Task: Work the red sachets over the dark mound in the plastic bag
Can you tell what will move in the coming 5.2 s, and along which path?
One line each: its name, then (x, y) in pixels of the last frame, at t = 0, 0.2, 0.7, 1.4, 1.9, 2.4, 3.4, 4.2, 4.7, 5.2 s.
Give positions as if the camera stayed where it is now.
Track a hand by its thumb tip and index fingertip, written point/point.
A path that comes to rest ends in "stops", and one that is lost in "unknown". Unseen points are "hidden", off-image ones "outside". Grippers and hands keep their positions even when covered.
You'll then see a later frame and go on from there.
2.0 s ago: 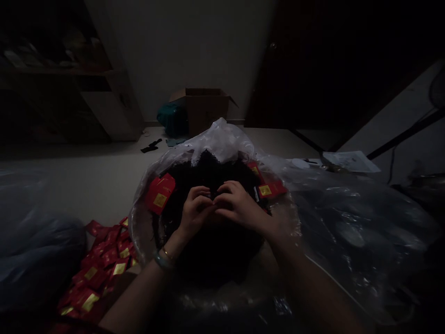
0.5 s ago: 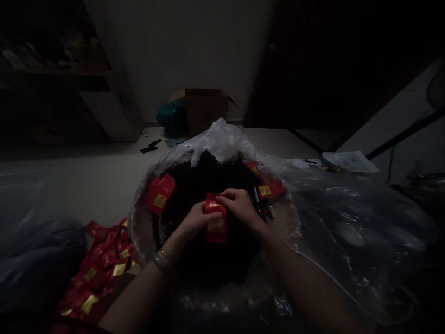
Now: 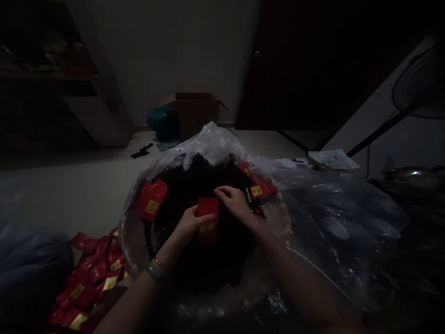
black handheld heat sealer: (250, 199) (248, 197) (249, 184) (217, 208) (216, 206) (222, 208) (215, 205) (214, 205) (213, 204) (219, 198)
left hand: (216, 216)/(212, 209) (212, 209)/(208, 205) (214, 211)/(208, 205) (222, 223)/(218, 215) (223, 232)/(218, 223) (221, 225)/(218, 215) (217, 215)/(214, 215) (217, 217)/(214, 218) (213, 213)/(212, 211) (209, 207)/(211, 207)
right hand: (217, 192)/(216, 191) (239, 203)/(244, 190) (244, 193)/(244, 185) (220, 216)/(213, 208) (220, 212)/(214, 206) (225, 216)/(219, 203) (221, 211)/(216, 205) (221, 211)/(214, 205) (219, 210)/(213, 203) (212, 210)/(211, 186)

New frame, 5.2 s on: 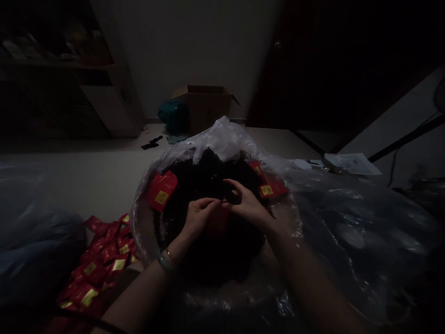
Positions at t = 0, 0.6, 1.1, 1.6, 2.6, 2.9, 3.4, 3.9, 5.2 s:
red sachet with gold label: (218, 219) (219, 218) (167, 216) hidden hidden hidden hidden hidden hidden
black handheld heat sealer: (232, 193) (233, 185) (239, 181) (237, 189) hidden hidden hidden hidden (239, 199)
red sachet with gold label: (162, 191) (162, 191) (162, 191) (164, 187) (215, 208) (215, 208) (217, 201) (221, 197) (220, 204)
left hand: (220, 201)/(221, 202) (218, 198)/(223, 202) (185, 182)/(194, 188) (168, 199)/(164, 191) (215, 202)/(216, 193) (213, 201)/(216, 193) (209, 199)/(214, 195) (214, 204)/(215, 189) (214, 210)/(219, 198)
right hand: (223, 205)/(222, 180) (227, 200)/(227, 185) (234, 184)/(234, 179) (235, 199)/(236, 184) (224, 195)/(218, 181) (225, 194)/(218, 190) (220, 199)/(221, 202) (220, 200)/(219, 196) unknown

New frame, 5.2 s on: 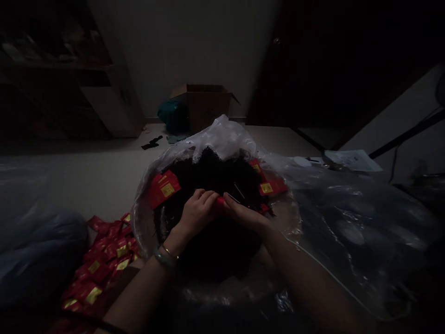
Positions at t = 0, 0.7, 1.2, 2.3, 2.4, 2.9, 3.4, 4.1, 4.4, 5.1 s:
red sachet with gold label: (219, 202) (202, 194) (203, 194) (212, 203) (213, 204) (212, 203) (200, 195) (203, 197) (214, 203) (208, 199)
left hand: (213, 209)/(219, 196) (205, 200)/(201, 186) (205, 202)/(201, 187) (213, 209)/(215, 195) (214, 210)/(216, 195) (217, 208)/(213, 193) (206, 197)/(198, 183) (210, 202)/(205, 187) (217, 210)/(218, 195) (216, 207)/(209, 187)

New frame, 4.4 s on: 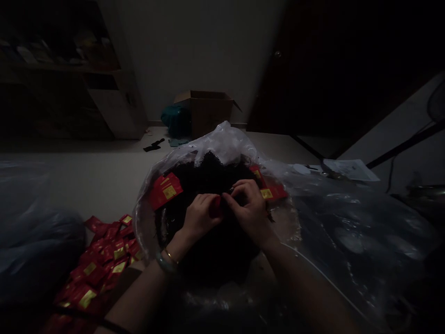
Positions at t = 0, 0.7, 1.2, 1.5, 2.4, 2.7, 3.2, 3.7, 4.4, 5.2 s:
black handheld heat sealer: (239, 201) (239, 201) (239, 201) (239, 201) hidden hidden hidden (238, 201) (240, 200) (229, 204)
red sachet with gold label: (216, 206) (210, 202) (211, 201) (210, 201) (218, 209) (217, 207) (217, 206) (214, 207) (219, 211) (219, 217)
left hand: (218, 213)/(220, 199) (217, 210)/(212, 190) (219, 210)/(216, 193) (212, 196)/(211, 191) (222, 209)/(223, 204) (218, 200)/(219, 200) (220, 206)/(218, 201) (223, 216)/(217, 210) (227, 220)/(223, 210) (228, 224)/(226, 217)
right hand: (226, 193)/(233, 198) (223, 202)/(213, 190) (221, 204)/(218, 205) (235, 188)/(232, 186) (223, 197)/(225, 196) (220, 199)/(223, 203) (220, 203)/(218, 201) (244, 214)/(246, 202) (235, 199)/(228, 196) (228, 210)/(223, 206)

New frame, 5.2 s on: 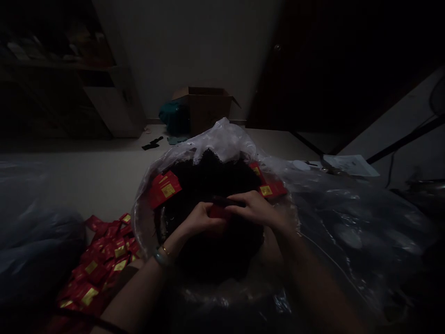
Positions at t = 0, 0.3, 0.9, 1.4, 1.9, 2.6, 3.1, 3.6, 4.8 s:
red sachet with gold label: (218, 215) (216, 215) (216, 214) (215, 215) (216, 215) (217, 211) (216, 216) (213, 211) (132, 189)
left hand: (227, 222)/(225, 215) (229, 215)/(225, 211) (230, 216)/(222, 215) (218, 201)/(218, 196) (223, 207)/(220, 197) (226, 213)/(223, 207) (223, 209)/(208, 182) (212, 195)/(212, 196) (176, 194)/(175, 188)
right hand: (227, 208)/(222, 204) (223, 209)/(219, 203) (223, 206)/(220, 204) (223, 208)/(219, 204) (223, 205)/(219, 204) (224, 203)/(222, 198) (222, 206)/(220, 202) (227, 206)/(230, 196) (226, 195)/(215, 179)

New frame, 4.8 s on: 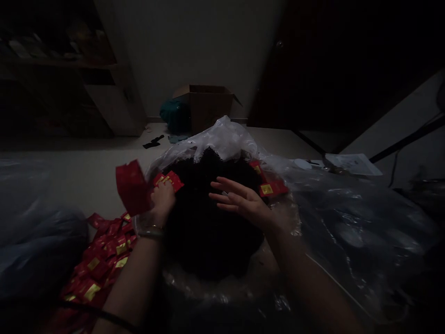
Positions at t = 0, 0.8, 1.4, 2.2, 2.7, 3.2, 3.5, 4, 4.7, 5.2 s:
red sachet with gold label: (169, 183) (214, 206) (215, 203) (223, 196) (219, 198) (220, 204) (204, 196) (200, 191) stops
left hand: (176, 192)/(175, 186) (218, 212)/(215, 216) (214, 197)/(215, 191) (214, 202)/(214, 193) (216, 207)/(217, 191) (217, 210)/(217, 195) (203, 201)/(203, 190) (203, 197)/(199, 179) (203, 200)/(199, 192) (198, 200)/(200, 195)
right hand: (226, 194)/(215, 178) (223, 193)/(221, 184) (223, 192)/(218, 187) (219, 201)/(216, 201) (220, 194)/(210, 204) (223, 187)/(215, 203) (227, 184)/(221, 199) (205, 238)/(203, 201) (218, 240)/(206, 219) (219, 227)/(207, 218)

